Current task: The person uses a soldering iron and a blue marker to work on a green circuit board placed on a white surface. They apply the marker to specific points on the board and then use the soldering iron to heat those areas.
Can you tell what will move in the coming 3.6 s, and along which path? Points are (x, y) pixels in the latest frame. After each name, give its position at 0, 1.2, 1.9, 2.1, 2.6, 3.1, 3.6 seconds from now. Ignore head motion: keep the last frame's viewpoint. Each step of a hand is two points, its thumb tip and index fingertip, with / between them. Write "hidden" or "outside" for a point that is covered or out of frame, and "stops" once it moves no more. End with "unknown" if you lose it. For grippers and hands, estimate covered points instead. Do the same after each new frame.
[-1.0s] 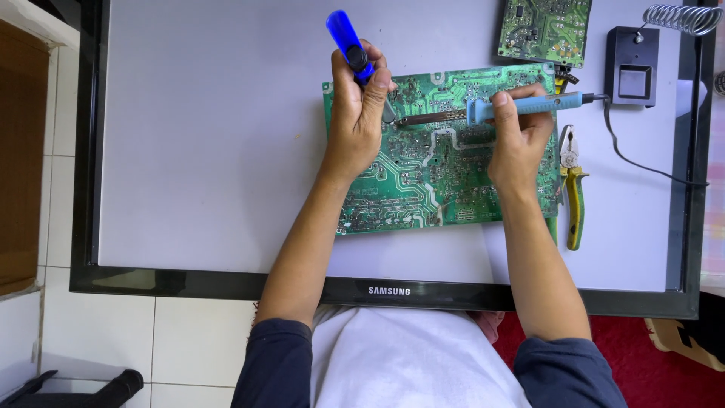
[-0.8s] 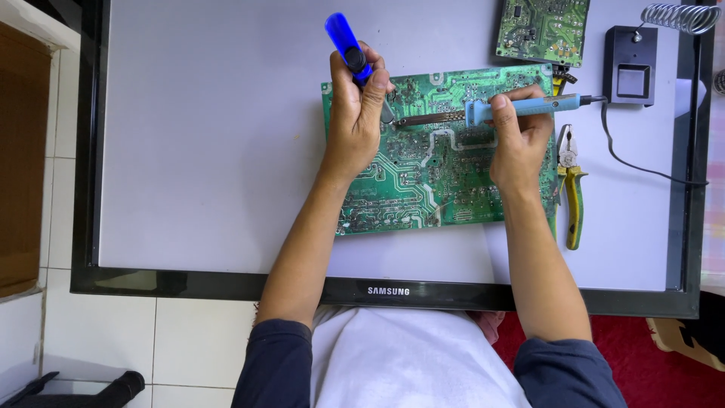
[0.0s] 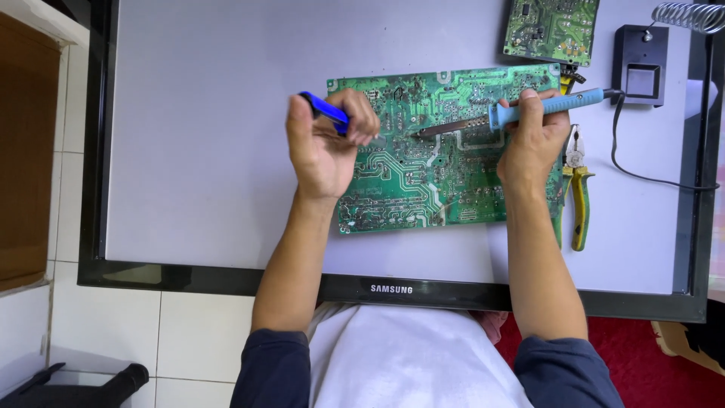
blue and silver desoldering pump (marker-like): (338, 119) (383, 79) (346, 96) (353, 127) (368, 137) (363, 128) (337, 122)
light blue soldering iron: (512, 114) (511, 124) (516, 116) (513, 109) (498, 103) stops
left hand: (286, 101)/(345, 134) (386, 71)/(402, 80) (366, 94)/(371, 89) (326, 126)/(369, 137) (364, 135)/(385, 156) (361, 126)/(378, 135) (317, 111)/(343, 116)
right hand: (528, 89)/(529, 103) (533, 102)/(532, 118) (542, 95)/(538, 113) (540, 89)/(533, 101) (516, 82)/(512, 92) (517, 84)/(512, 88) (514, 90)/(525, 85)

